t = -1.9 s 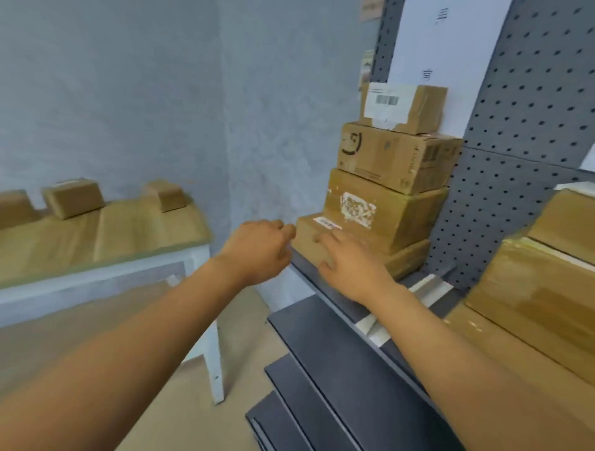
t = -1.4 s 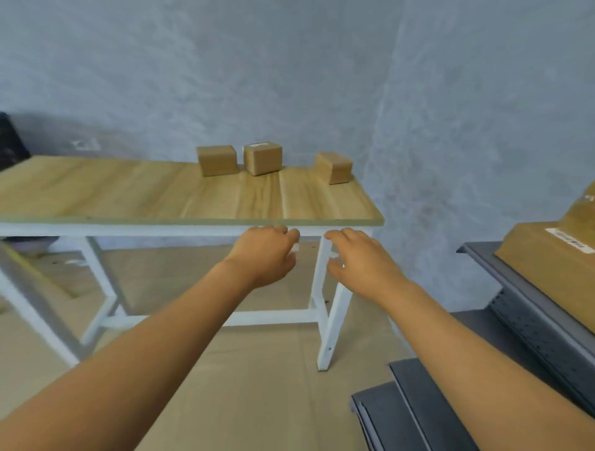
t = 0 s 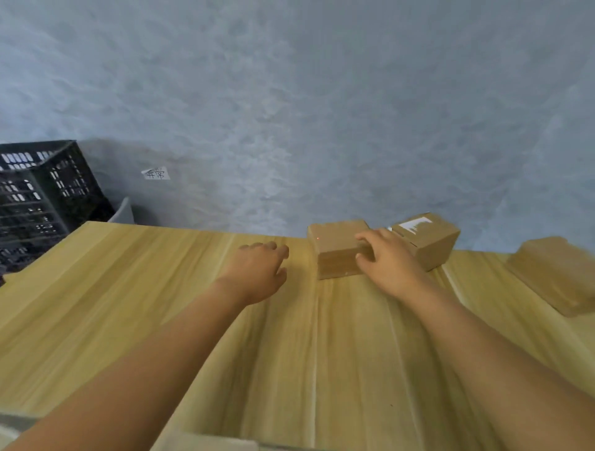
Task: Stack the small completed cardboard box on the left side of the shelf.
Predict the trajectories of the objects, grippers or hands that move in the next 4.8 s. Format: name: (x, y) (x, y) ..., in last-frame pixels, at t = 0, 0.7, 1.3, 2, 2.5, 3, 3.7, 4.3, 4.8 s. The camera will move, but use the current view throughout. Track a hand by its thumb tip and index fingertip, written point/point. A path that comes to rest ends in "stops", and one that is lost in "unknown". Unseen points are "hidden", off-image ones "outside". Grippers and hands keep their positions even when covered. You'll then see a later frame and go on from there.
small cardboard box labeled 已完成 (completed): (339, 248) (338, 259) (317, 217) (314, 207) (313, 217) (337, 211) (403, 238) outside hidden
left hand: (287, 263)/(286, 249) (253, 242)/(254, 232) (284, 200)/(286, 212) (296, 197)/(291, 197) (281, 200)/(293, 209) (275, 221)/(275, 206) (321, 225)/(324, 208) (561, 409)/(575, 372) unknown
right hand: (358, 254)/(356, 235) (315, 259)/(323, 228) (326, 187)/(311, 204) (313, 204)/(318, 196) (327, 202)/(327, 206) (361, 183)/(353, 197) (440, 209)/(427, 221) unknown

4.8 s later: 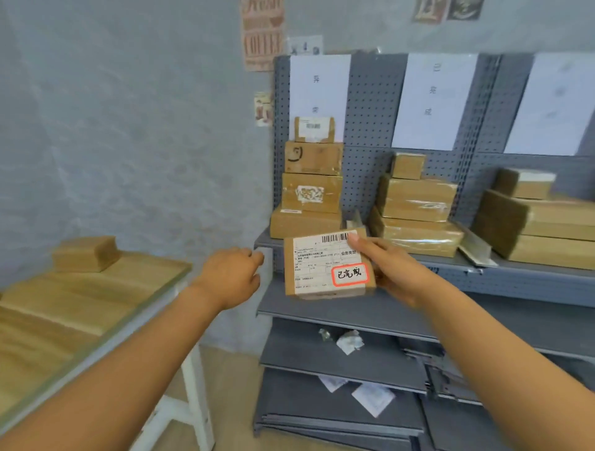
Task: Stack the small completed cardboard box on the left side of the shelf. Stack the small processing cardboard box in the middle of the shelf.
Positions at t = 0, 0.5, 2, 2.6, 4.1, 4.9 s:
small cardboard box labeled 已完成 (completed): (328, 264) (437, 249) (439, 165) (433, 168) hidden hidden
left hand: (262, 267)/(260, 255) (375, 241)/(370, 237) (386, 179)/(382, 176) (382, 181)/(378, 177) (130, 314)/(111, 304) outside
right hand: (348, 240)/(344, 244) (463, 225)/(449, 235) (457, 149)/(466, 169) (445, 149)/(460, 154) (196, 280)/(173, 263) (21, 300)/(4, 288)

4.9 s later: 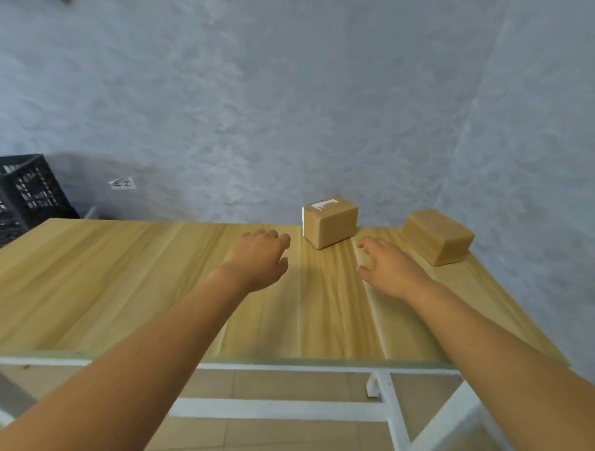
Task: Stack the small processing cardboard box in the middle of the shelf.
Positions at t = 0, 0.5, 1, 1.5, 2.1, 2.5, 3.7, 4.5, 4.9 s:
small cardboard box labeled 处理中 (processing): (329, 221) (325, 219) (330, 223) (344, 226) (332, 186) (342, 213) (337, 200) (451, 299) hidden
left hand: (287, 252)/(287, 238) (271, 217)/(272, 210) (265, 210)/(268, 204) (293, 215)/(295, 210) (292, 200)/(295, 193) (307, 193)/(312, 173) (317, 176)/(336, 200) (377, 277)/(383, 264) outside
right hand: (358, 267)/(357, 244) (335, 203)/(344, 198) (305, 213)/(312, 212) (333, 220)/(353, 205) (345, 190)/(342, 177) (344, 192)/(346, 182) (350, 180)/(351, 191) (492, 282)/(466, 298) unknown

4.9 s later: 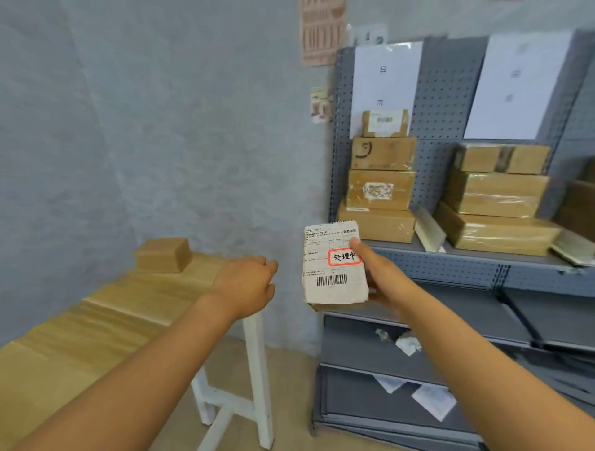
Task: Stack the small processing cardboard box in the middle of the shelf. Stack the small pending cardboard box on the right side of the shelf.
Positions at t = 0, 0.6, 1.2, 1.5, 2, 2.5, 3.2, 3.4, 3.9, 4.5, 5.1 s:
small cardboard box labeled 处理中 (processing): (335, 265) outside outside outside outside outside outside outside outside hidden hidden
left hand: (276, 277)/(273, 265) (502, 273)/(492, 260) (556, 252)/(544, 243) (567, 259)/(558, 247) outside outside outside/(594, 188) outside outside (555, 296)/(527, 286) (340, 326)/(319, 316)
right hand: (349, 240)/(333, 263) outside/(594, 276) outside outside outside outside outside outside outside (551, 274)/(525, 260) (347, 301)/(325, 291)

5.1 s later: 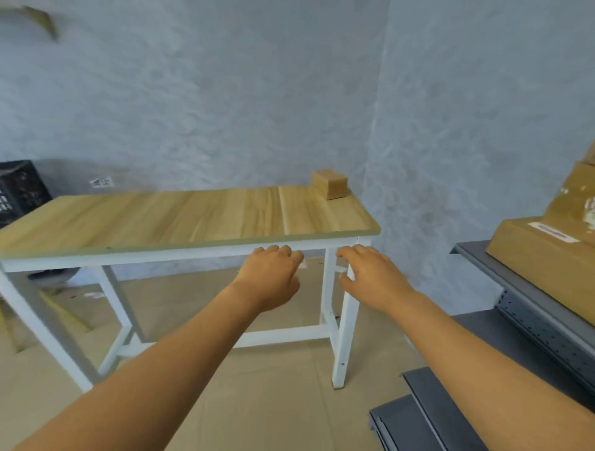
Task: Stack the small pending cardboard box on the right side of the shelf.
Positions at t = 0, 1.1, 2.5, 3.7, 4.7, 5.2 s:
small cardboard box labeled 待处理 (pending): (329, 183) (327, 181) (299, 155) (297, 160) (314, 214) (332, 260)
left hand: (298, 269)/(298, 253) (291, 181)/(292, 176) (290, 138)/(292, 143) (266, 158)/(267, 160) (273, 205)/(279, 200) (279, 251)/(286, 243)
right hand: (342, 272)/(337, 251) (320, 183)/(323, 175) (307, 148)/(304, 151) (294, 138)/(303, 144) (315, 190)/(316, 195) (332, 238)/(340, 244)

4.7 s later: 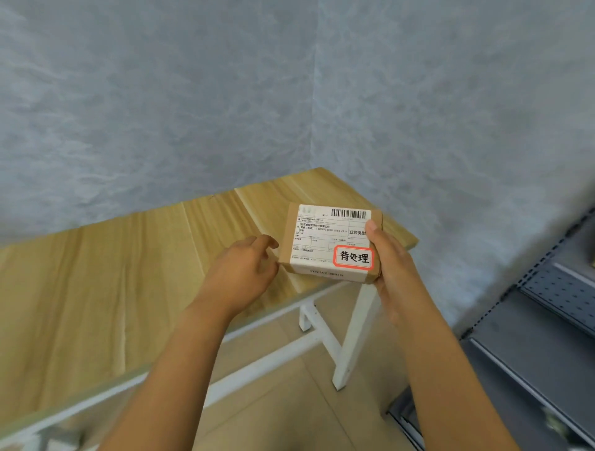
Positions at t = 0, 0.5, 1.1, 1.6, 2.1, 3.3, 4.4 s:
small cardboard box labeled 待处理 (pending): (331, 243) (430, 368) hidden hidden hidden hidden hidden
left hand: (275, 256)/(279, 241) (343, 375)/(345, 348) outside unknown
right hand: (363, 226)/(353, 226) (496, 367)/(470, 346) unknown

